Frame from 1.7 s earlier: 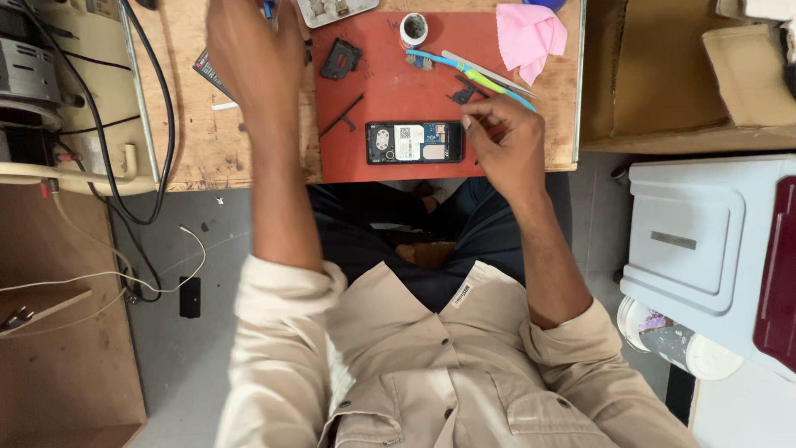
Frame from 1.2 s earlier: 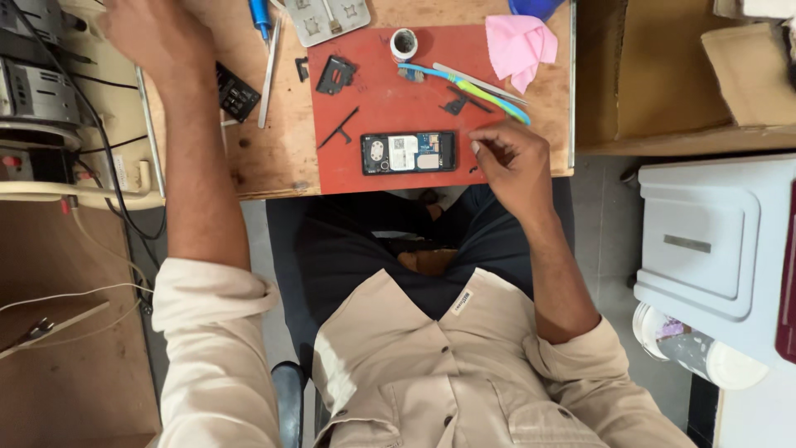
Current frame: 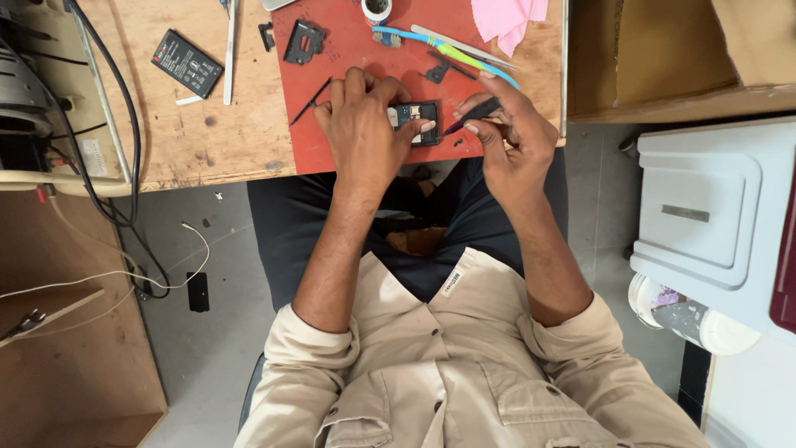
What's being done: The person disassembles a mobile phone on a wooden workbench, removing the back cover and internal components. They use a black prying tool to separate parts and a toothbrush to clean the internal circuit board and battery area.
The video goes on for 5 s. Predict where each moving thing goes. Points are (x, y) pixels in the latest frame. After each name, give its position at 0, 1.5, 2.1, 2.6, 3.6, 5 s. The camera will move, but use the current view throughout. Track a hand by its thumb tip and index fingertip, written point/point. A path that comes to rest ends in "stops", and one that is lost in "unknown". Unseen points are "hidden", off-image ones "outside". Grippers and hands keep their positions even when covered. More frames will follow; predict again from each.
black mobile phone with open back: (400, 126) (399, 128) (398, 126) (395, 126) (382, 129) (366, 132)
black-handled screwdriver with purple tip: (473, 115) (443, 140) (440, 140) (446, 128) (453, 96) (393, 138)
black plastic phone speaker cover: (305, 42) (305, 42) (305, 42) (305, 42) (305, 42) (350, 113)
left hand: (423, 128)/(403, 102) (420, 128)/(398, 106) (419, 125)/(395, 100) (421, 127)/(395, 102) (324, 129)/(302, 122) (315, 135)/(314, 146)
right hand: (473, 115)/(485, 73) (430, 139)/(447, 104) (448, 136)/(432, 115) (433, 135)/(438, 99) (430, 102)/(435, 84) (384, 133)/(380, 119)

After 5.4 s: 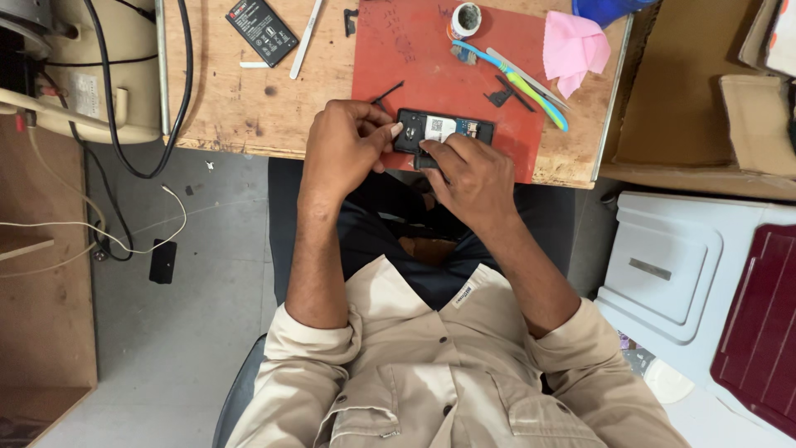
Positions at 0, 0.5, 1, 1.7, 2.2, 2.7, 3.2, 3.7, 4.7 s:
black mobile phone with open back: (443, 133) (439, 136) (436, 144) (428, 139) (436, 137) (435, 136) (442, 138) (442, 138) (449, 138)
black-handled screwdriver with purple tip: (425, 162) (439, 146) (470, 114) (441, 117) (443, 127) (446, 125) (510, 119) (500, 127) (504, 133)
black plastic phone speaker cover: (410, 129) (414, 131) (432, 109) (412, 128) (411, 132) (410, 133) (411, 133) (411, 133) (417, 137)
thin black T-shaped plastic strip: (387, 93) (387, 93) (387, 93) (387, 93) (387, 93) (387, 93) (390, 99) (403, 92) (443, 116)
left hand: (393, 128)/(390, 128) (405, 129)/(393, 120) (418, 125)/(419, 129) (395, 128)/(386, 124) (408, 131)/(388, 135) (397, 120)/(377, 126) (372, 94)/(369, 91) (377, 94)/(376, 89) (424, 122)/(422, 98)
right hand: (424, 167)/(426, 142) (422, 159)/(428, 120) (434, 122)/(443, 86) (420, 127)/(416, 104) (420, 148)/(422, 112) (421, 148)/(426, 109) (484, 113)/(489, 99) (477, 124)/(481, 105) (489, 130)/(487, 120)

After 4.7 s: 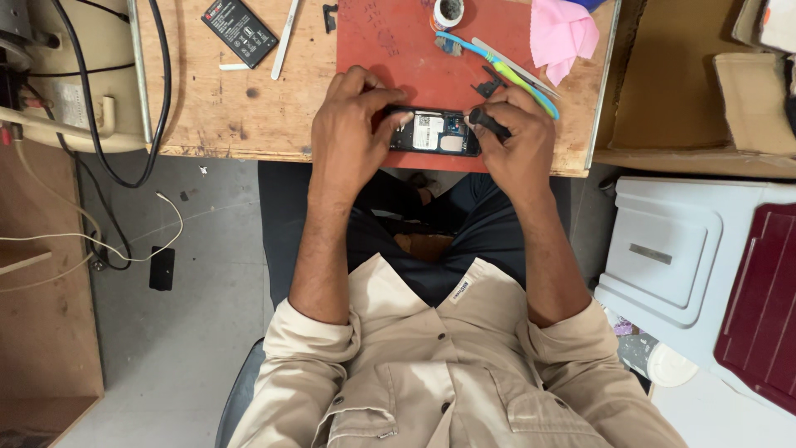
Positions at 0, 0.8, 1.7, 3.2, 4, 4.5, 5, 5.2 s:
black-handled screwdriver with purple tip: (490, 123) (487, 124) (489, 124) (457, 141) (483, 131) (468, 126) (454, 125) (448, 125)
left hand: (408, 117)/(404, 92) (409, 125)/(407, 99) (409, 127)/(404, 98) (403, 133)/(402, 112) (419, 122)/(398, 116) (414, 123)/(403, 119) stops
right hand: (475, 121)/(473, 111) (474, 121)/(475, 112) (478, 123)/(474, 109) (461, 142)/(457, 125) (466, 134)/(466, 122) (456, 130)/(464, 121) (457, 134)/(451, 125) (458, 130)/(455, 123)

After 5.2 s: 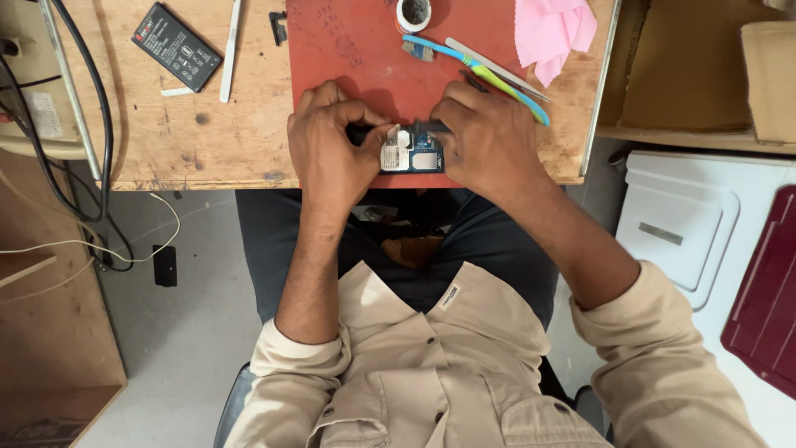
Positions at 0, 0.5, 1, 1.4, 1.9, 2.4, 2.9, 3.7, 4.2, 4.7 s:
black mobile phone with open back: (409, 148) (407, 152) (413, 155) (423, 152) (426, 153) (428, 157) (435, 153) (406, 150) (398, 149) (401, 162)
black-handled screwdriver with purple tip: (435, 127) (456, 128) (506, 131) (464, 148) (459, 170) (460, 176) (462, 176) (464, 111) (428, 119) (433, 135)
left hand: (394, 131)/(381, 124) (398, 139)/(391, 123) (408, 138)/(403, 126) (427, 138)/(422, 129) (423, 135)/(421, 133) (426, 140)/(433, 129) (431, 126)/(428, 125) (369, 136)/(366, 121) (368, 145)/(365, 124) (386, 162)/(375, 129)
right hand: (447, 132)/(443, 125) (438, 135)/(449, 125) (469, 144)/(478, 125) (442, 151)/(453, 124) (448, 146)/(454, 122) (449, 150)/(455, 124) (444, 150)/(454, 125) (443, 135)/(458, 123) (406, 150)/(424, 123) (423, 158)/(432, 138)

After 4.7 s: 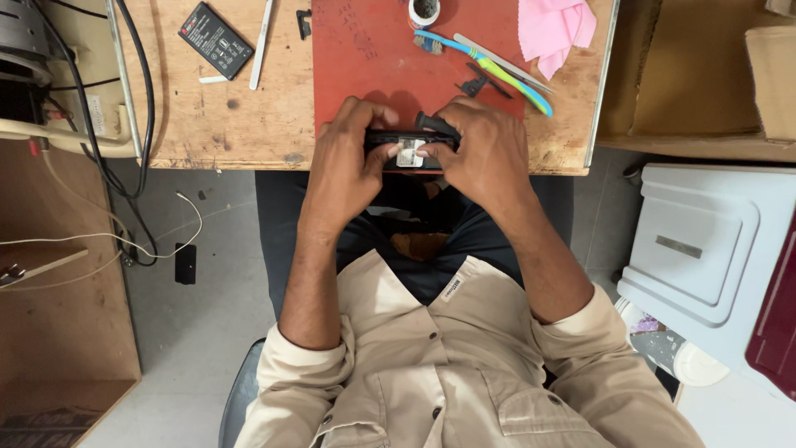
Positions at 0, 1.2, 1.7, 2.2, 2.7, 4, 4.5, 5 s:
black mobile phone with open back: (409, 149) (420, 140) (426, 135) (423, 137) (427, 135) (426, 136) (430, 135) (399, 105)
black phone battery: (216, 41) (216, 41) (216, 41) (216, 41) (216, 41) (381, 62) (525, 108) (507, 104)
black-handled screwdriver with purple tip: (439, 126) (440, 155) (554, 81) (520, 76) (489, 119) (549, 115) stops
black plastic phone speaker cover: hidden hidden (389, 131) (387, 135) (387, 134) (393, 135) (394, 135) (371, 78)
thin black T-shaped plastic strip: hidden hidden (496, 58) (495, 27) stops
left hand: (395, 149)/(386, 116) (405, 139)/(406, 108) (408, 130)/(400, 109) (408, 163)/(396, 109) (398, 131)/(397, 108) (353, 70)/(350, 58) (399, 170)/(394, 103) (353, 82)/(338, 43)
right hand: (430, 148)/(438, 128) (458, 127)/(450, 115) (531, 78)/(528, 66) (495, 77)/(501, 52) (458, 139)/(486, 124) (465, 143)/(476, 87) (542, 88)/(532, 63) (511, 98)/(513, 47)

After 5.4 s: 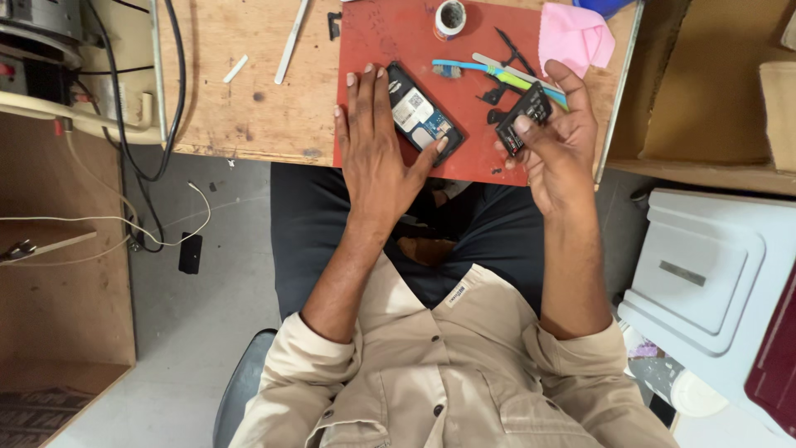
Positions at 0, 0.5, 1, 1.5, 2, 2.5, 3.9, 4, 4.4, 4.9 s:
black phone battery: (524, 119) (510, 124) (513, 119) (452, 104) (455, 97) (420, 117) (419, 115) (419, 114) (418, 117) (570, 47)
black plastic phone speaker cover: (397, 85) (396, 84) (407, 73) (409, 71) (409, 72) hidden hidden hidden hidden (403, 74)
left hand: (444, 142)/(377, 72) (443, 143)/(379, 73) (441, 154)/(403, 69) (437, 164)/(400, 66) (435, 164)/(401, 66) (433, 164)/(399, 64) (433, 161)/(393, 62) stops
right hand: (517, 122)/(549, 69) (498, 129)/(552, 56) (517, 126)/(522, 106) (455, 103)/(461, 60) (491, 103)/(450, 81) (427, 106)/(410, 85) (425, 133)/(404, 87) (423, 132)/(404, 84) (427, 134)/(404, 87) (570, 45)/(579, 7)

